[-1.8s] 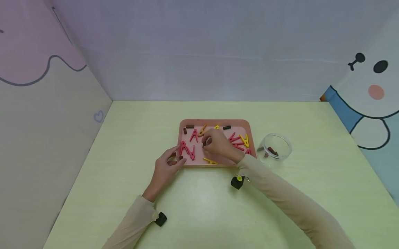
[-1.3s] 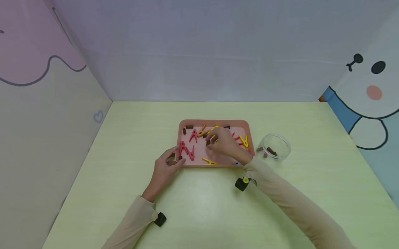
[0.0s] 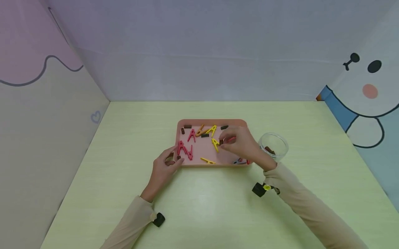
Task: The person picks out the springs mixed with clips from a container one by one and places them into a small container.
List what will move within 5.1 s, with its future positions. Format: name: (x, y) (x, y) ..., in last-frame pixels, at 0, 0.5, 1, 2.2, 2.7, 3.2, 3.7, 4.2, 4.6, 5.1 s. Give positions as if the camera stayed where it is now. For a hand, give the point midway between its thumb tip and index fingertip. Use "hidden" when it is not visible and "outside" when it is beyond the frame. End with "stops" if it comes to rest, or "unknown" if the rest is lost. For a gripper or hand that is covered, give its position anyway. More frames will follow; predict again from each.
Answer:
small brown spring: (221, 142) (229, 142) (235, 142) (246, 140) (252, 140) (260, 140) (265, 140) (267, 142) (262, 146) hidden
right hand: (219, 144) (226, 144) (232, 143) (244, 142) (251, 142) (259, 141) (264, 141) (265, 142) (266, 143) (263, 141)

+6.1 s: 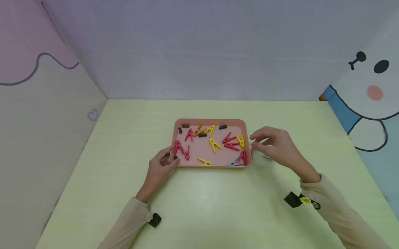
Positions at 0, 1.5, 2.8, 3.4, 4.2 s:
right hand: (251, 142) (215, 146) (187, 155) (179, 159) (174, 159)

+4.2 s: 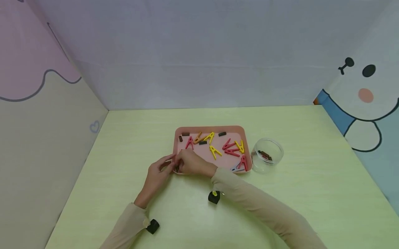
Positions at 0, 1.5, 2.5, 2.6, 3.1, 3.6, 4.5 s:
dark brown spring: (177, 168) (187, 163) (196, 161) (197, 160) (205, 158) (213, 156) (228, 151)
right hand: (175, 168) (185, 164) (194, 161) (195, 161) (203, 160) (213, 156) (227, 151)

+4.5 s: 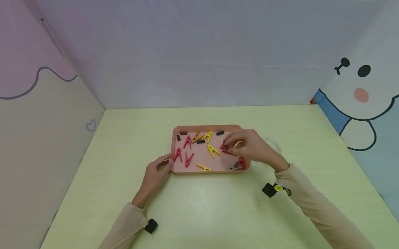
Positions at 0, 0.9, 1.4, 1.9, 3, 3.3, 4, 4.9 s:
dark brown spring: (226, 149) (237, 146) (244, 145) (252, 145) (261, 152) hidden hidden hidden
right hand: (225, 150) (237, 148) (243, 146) (252, 146) (261, 149) (258, 146) (240, 138) (224, 133)

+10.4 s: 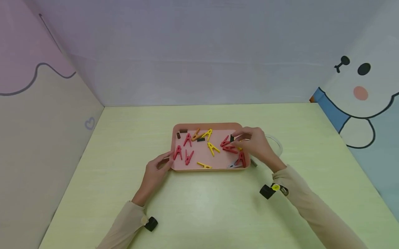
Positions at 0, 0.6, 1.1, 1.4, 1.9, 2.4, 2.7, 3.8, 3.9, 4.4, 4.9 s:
black spring: (232, 138) (240, 140) (247, 142) (252, 141) (258, 142) (262, 144) (261, 145) (262, 150) (262, 150) (262, 150) hidden
right hand: (230, 140) (239, 142) (247, 144) (252, 143) (258, 144) (261, 145) (261, 146) (262, 141) (262, 141) (256, 139) (246, 138)

